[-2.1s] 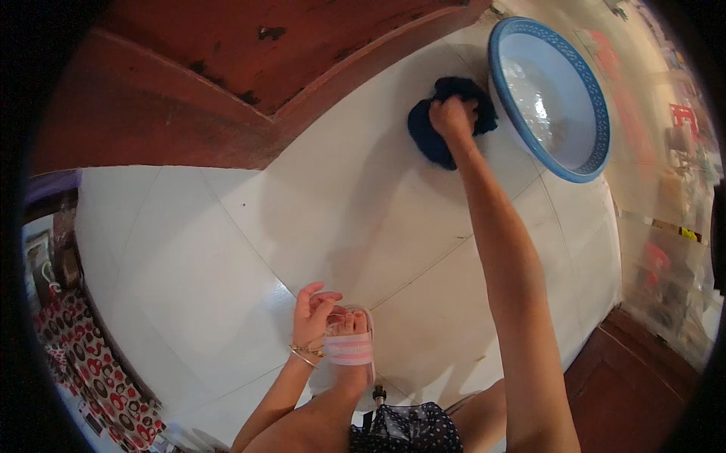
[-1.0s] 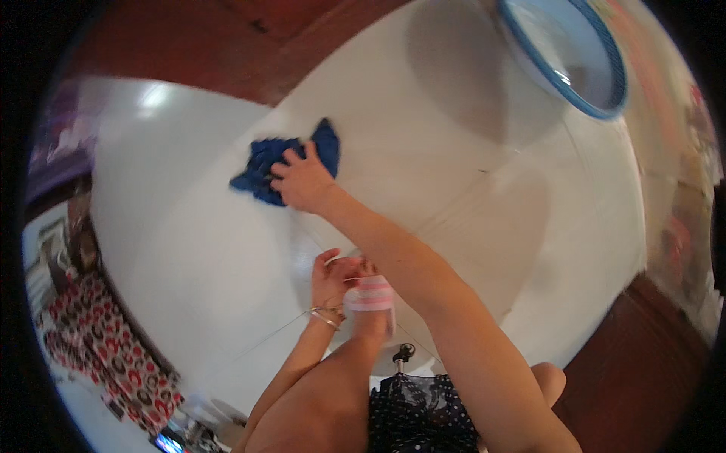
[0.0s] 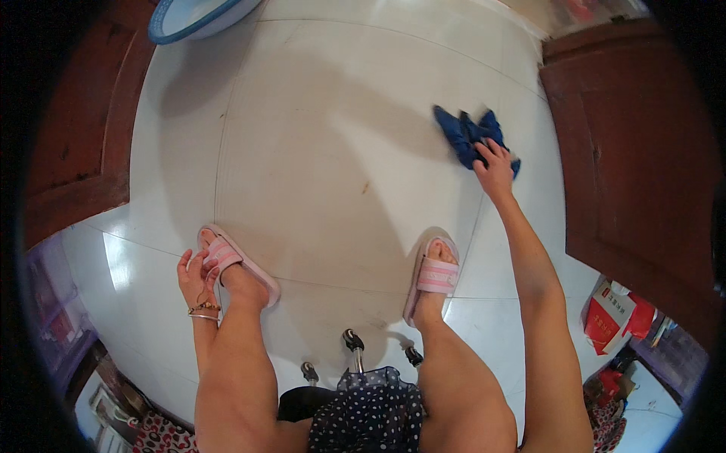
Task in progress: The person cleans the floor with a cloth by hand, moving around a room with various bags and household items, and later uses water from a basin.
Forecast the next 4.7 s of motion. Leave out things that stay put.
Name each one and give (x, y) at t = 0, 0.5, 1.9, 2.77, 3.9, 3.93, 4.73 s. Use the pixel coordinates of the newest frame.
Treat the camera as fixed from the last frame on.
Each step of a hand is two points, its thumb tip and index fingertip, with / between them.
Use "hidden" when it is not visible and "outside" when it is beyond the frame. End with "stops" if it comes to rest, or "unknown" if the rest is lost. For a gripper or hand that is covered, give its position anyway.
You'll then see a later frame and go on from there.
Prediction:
dark blue cloth: (475, 138) (531, 241) (202, 230) (431, 120) (331, 209) (321, 214) (347, 180)
left hand: (200, 255)/(191, 251) (216, 317)/(203, 310) (241, 331)/(239, 324) (229, 328)/(229, 324) stops
right hand: (479, 162)/(478, 145) (529, 243)/(535, 239) (212, 251)/(209, 243) (419, 138)/(422, 120) (340, 235)/(332, 218) (328, 242)/(318, 226) (342, 209)/(338, 188)

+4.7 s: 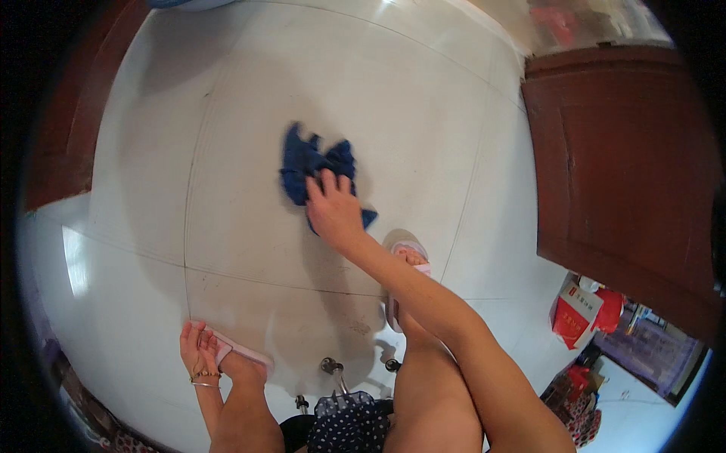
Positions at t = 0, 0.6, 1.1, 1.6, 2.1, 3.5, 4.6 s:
dark blue cloth: (321, 173) (496, 195) (416, 65) (294, 81) (124, 197) (456, 203) (311, 216)
left hand: (193, 327)/(189, 321) (193, 327)/(188, 323) (202, 330)/(198, 326) (210, 334)/(206, 329) (196, 351)/(192, 350) stops
right hand: (314, 203)/(312, 181) (489, 199)/(500, 192) (406, 75)/(411, 54) (288, 99)/(286, 73) (135, 215)/(123, 208) (460, 228)/(455, 213) (336, 240)/(315, 229)

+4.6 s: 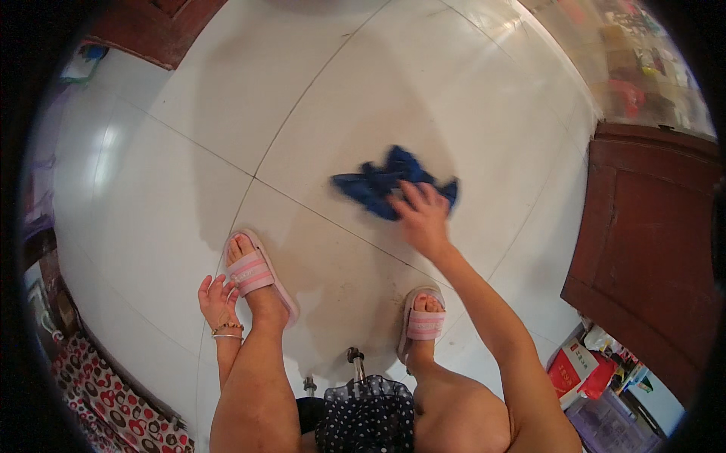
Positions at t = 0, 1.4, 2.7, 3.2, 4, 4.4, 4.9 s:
dark blue cloth: (392, 185) (540, 221) (383, 62) (212, 120) (422, 205) (503, 297) (495, 305)
left hand: (217, 280)/(209, 276) (212, 276)/(203, 269) (245, 283)/(239, 275) (246, 282)/(241, 277) (239, 272)/(233, 266) (237, 262)/(228, 252) (243, 266)/(233, 251)
right hand: (407, 216)/(393, 198) (530, 237)/(537, 224) (358, 55)/(389, 51) (222, 138)/(207, 127) (446, 228)/(424, 218) (490, 318)/(499, 302) (481, 319)/(492, 303)

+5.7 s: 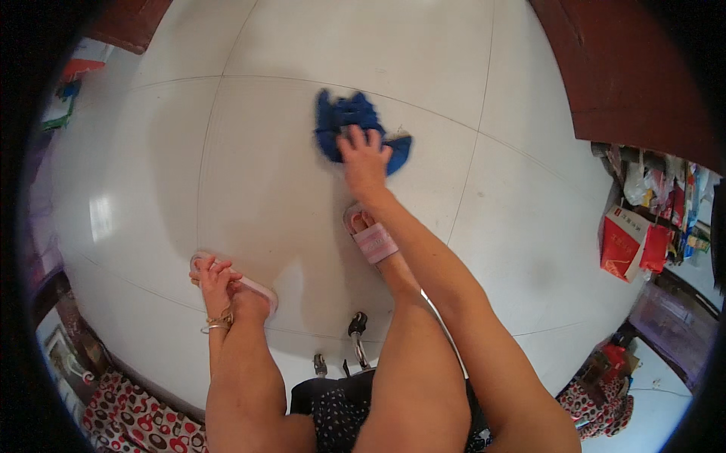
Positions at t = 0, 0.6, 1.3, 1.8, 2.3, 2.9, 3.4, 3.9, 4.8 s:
dark blue cloth: (355, 128) (400, 142) (384, 108) (393, 156) (394, 105) (388, 115) (426, 88) (379, 129) (375, 139)
right hand: (351, 155)/(343, 139) (403, 173)/(393, 152) (390, 140)/(379, 112) (407, 192)/(391, 169) (409, 136)/(393, 117) (387, 149)/(383, 120) (428, 96)/(432, 80) (402, 145)/(373, 130) (382, 149)/(370, 134)

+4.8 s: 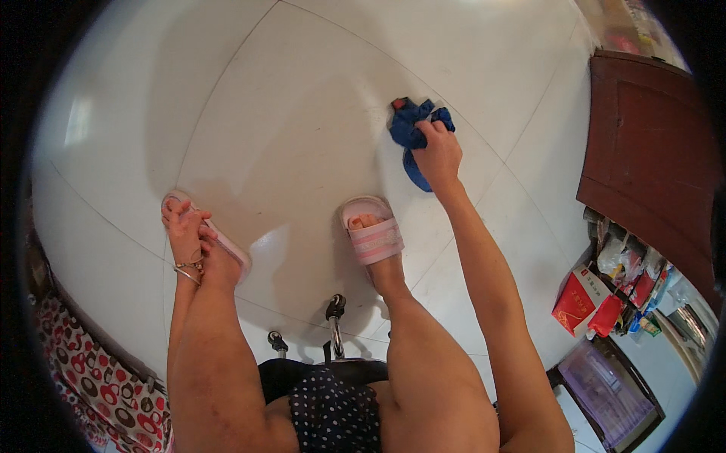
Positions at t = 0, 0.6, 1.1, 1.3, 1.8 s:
dark blue cloth: (420, 135) (446, 151) (355, 179) (336, 176) (346, 168)
small pink scrap of debris: hidden (443, 155) (357, 178) (341, 174) hidden
left hand: (194, 210)/(188, 202) (227, 185)/(233, 182) (309, 131)/(322, 129) (303, 143)/(310, 137) (350, 212)/(355, 178)
right hand: (422, 147)/(418, 128) (459, 146)/(442, 135) (382, 162)/(352, 164) (373, 162)/(350, 157) (386, 161)/(349, 167)

